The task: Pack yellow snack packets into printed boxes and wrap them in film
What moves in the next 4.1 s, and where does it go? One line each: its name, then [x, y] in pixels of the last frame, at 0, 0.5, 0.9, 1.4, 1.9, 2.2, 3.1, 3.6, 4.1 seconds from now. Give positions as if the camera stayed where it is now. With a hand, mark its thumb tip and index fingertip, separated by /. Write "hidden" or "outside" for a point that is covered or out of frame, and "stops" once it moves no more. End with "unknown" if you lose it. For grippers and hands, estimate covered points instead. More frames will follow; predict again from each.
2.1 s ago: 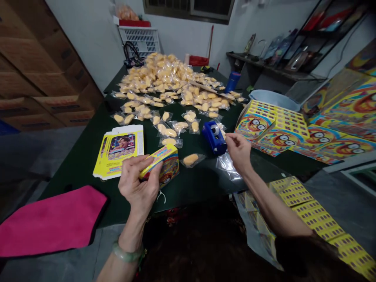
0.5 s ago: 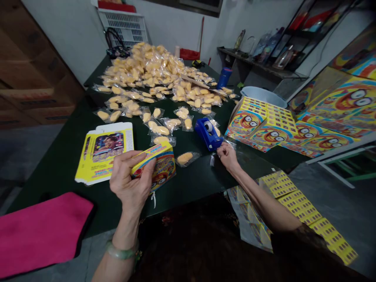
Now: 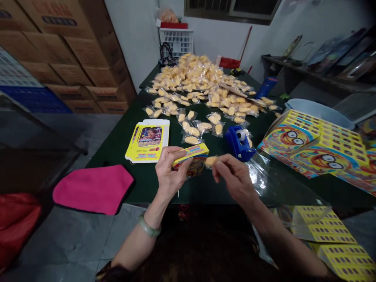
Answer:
yellow cartoon snack box: [192, 159] [188, 158] [190, 158] [190, 158] [190, 156] [189, 157] [198, 172] [221, 158] [304, 141]
left hand: [190, 158]/[187, 156] [189, 159]/[181, 156] [189, 162]/[190, 154] [189, 163]/[193, 149] [186, 164]/[196, 151] [186, 164]/[195, 150] [203, 160]/[202, 151] [218, 152]/[209, 140] [258, 152]/[243, 146]
right hand: [217, 163]/[216, 171] [193, 159]/[197, 169] [191, 161]/[198, 172] [191, 159]/[196, 170] [192, 156]/[196, 169] [189, 161]/[194, 170] [202, 181]/[201, 172] [234, 173]/[235, 164] [325, 152]/[315, 144]

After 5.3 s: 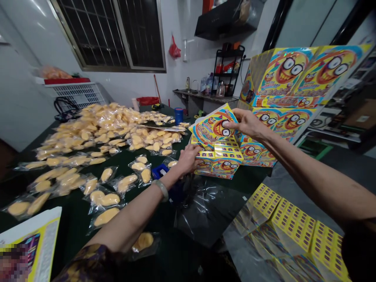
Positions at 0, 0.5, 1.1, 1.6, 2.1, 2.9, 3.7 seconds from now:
yellow cartoon snack box: [215, 127] [203, 140] [200, 144] hidden hidden hidden hidden
display pack of yellow snack boxes: [219, 158] [219, 158] [219, 158] [219, 158] [219, 158] [211, 147] [129, 198]
left hand: [201, 162]/[203, 151] [200, 161]/[187, 146] [200, 159]/[198, 145] [202, 158]/[201, 139] [200, 154]/[199, 140] [192, 132]/[203, 137] [32, 217]/[84, 191]
right hand: [222, 126]/[223, 121] [205, 137]/[204, 134] [196, 151]/[196, 137] [196, 151]/[197, 141] [193, 154]/[195, 138] [221, 156]/[222, 154] [181, 197]/[182, 167]

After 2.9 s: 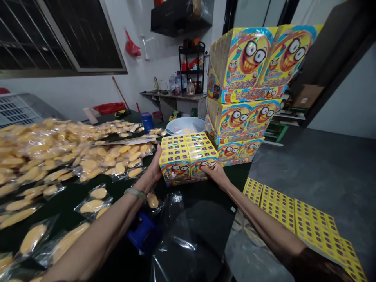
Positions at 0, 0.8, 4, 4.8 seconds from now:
clear plastic film bag: [188, 239] [188, 239] [188, 239] outside
right hand: [200, 167]/[201, 163] outside/[133, 229] outside unknown

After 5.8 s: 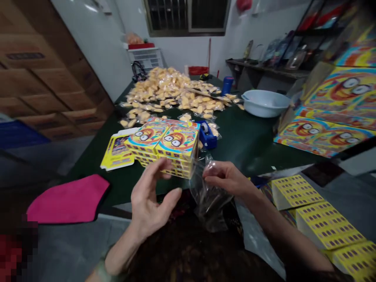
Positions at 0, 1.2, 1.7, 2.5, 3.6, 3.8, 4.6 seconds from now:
clear plastic film bag: [210, 192] [152, 187] [135, 198] [135, 206] [119, 224] [176, 206] [190, 205]
left hand: [181, 187]/[167, 158] [113, 183]/[124, 180] [122, 190]/[128, 181] [120, 190]/[131, 194] [35, 194]/[45, 195] [120, 192]/[125, 190] [172, 213]/[166, 201]

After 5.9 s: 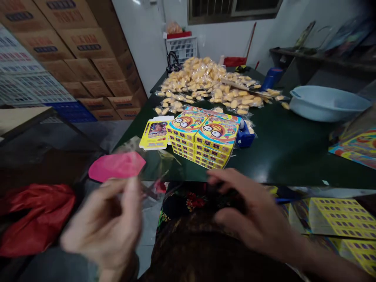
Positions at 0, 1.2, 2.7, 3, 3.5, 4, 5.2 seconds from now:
display pack of yellow snack boxes: [204, 137] [204, 137] [204, 137] [204, 137] [204, 137] [204, 137] [200, 128]
clear plastic film bag: [159, 172] [167, 195] [190, 140] [189, 141] [189, 141] [188, 143] [189, 145]
left hand: [147, 190]/[148, 187] [156, 150]/[156, 130] [191, 104]/[188, 106] [192, 104]/[187, 107] [193, 104]/[188, 107] [192, 105]/[188, 108] [189, 104]/[186, 108]
right hand: [216, 205]/[211, 176] [202, 165]/[193, 172] [236, 111]/[239, 115] [238, 113]/[239, 115] [236, 114]/[241, 115] [237, 115]/[240, 118] [236, 116]/[238, 121]

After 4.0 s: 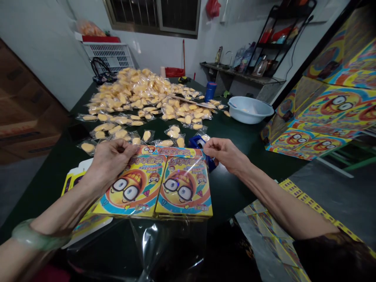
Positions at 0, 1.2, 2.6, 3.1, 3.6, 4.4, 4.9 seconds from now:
display pack of yellow snack boxes: [157, 183] [167, 189] [163, 186] [168, 187] [160, 225] [157, 230] [161, 231]
clear plastic film bag: [150, 218] [152, 217] [151, 212] [152, 231] [143, 194] [146, 214] [146, 214]
right hand: [202, 150]/[206, 152] [200, 150]/[205, 155] [201, 150]/[207, 148] [200, 143]/[191, 156] [206, 191]/[204, 187] [145, 164]/[155, 164] [148, 163]/[157, 165]

